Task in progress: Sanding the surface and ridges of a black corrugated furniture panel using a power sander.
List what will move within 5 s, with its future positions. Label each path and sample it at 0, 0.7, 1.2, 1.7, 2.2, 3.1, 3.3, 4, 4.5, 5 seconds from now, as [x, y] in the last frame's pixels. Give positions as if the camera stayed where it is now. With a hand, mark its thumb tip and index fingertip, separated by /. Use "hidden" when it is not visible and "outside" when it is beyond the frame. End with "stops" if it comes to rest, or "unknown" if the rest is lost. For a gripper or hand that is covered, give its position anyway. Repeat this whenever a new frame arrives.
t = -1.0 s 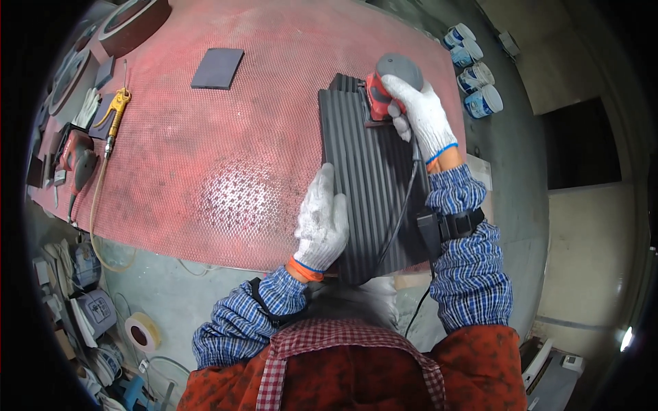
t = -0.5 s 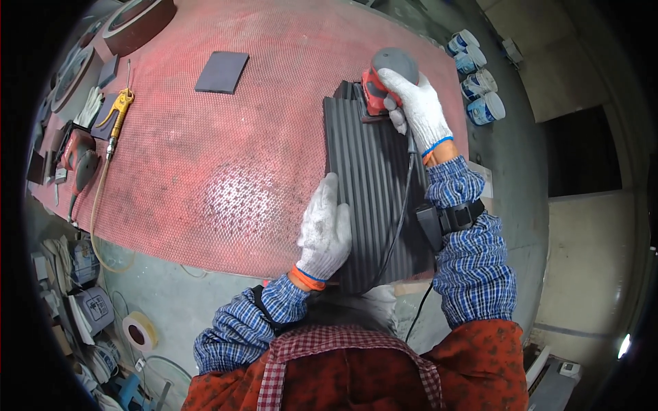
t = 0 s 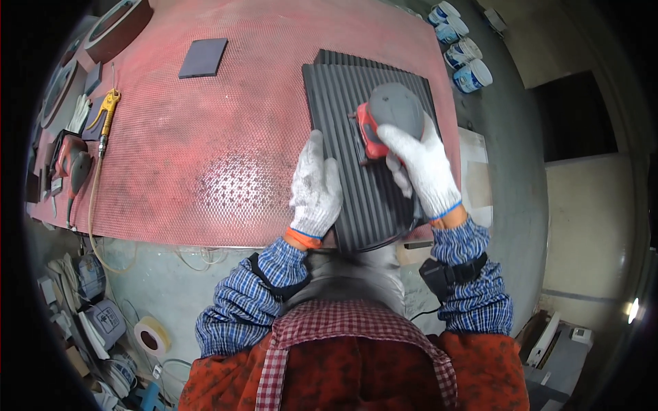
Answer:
red and gray power sander: [389, 120] [411, 253] [404, 232] [379, 105] [355, 37] [378, 123] [390, 185] [394, 251] [377, 158] [389, 173]
left hand: [330, 166]/[319, 137] [325, 164]/[318, 147] [320, 171]/[323, 160] [334, 170]/[316, 144] [333, 178]/[319, 153] [332, 169]/[316, 144] [330, 170]/[315, 143] [329, 173]/[312, 148] [334, 179]/[316, 152] [341, 193]/[321, 161]
right hand: [382, 128]/[397, 113] [405, 288]/[434, 240] [394, 263]/[424, 215] [370, 115]/[388, 100] [344, 30]/[356, 33] [370, 136]/[387, 113] [382, 210]/[409, 172] [385, 285]/[416, 230] [367, 183]/[398, 145] [384, 199]/[409, 162]

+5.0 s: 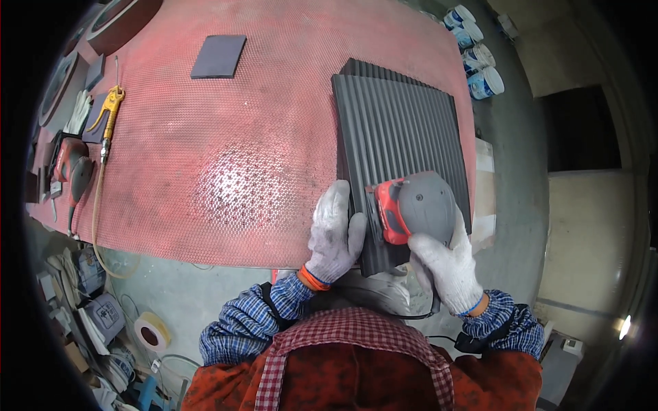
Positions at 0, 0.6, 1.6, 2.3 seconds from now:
red and gray power sander: [414, 208] [376, 59] [394, 139] [412, 296]
left hand: [360, 219]/[341, 184] [359, 217]/[338, 183] [353, 210]/[342, 178] [341, 213]/[331, 184]
right hand: [408, 239]/[433, 194] [364, 56]/[376, 64] [383, 158]/[402, 128] [403, 329]/[433, 267]

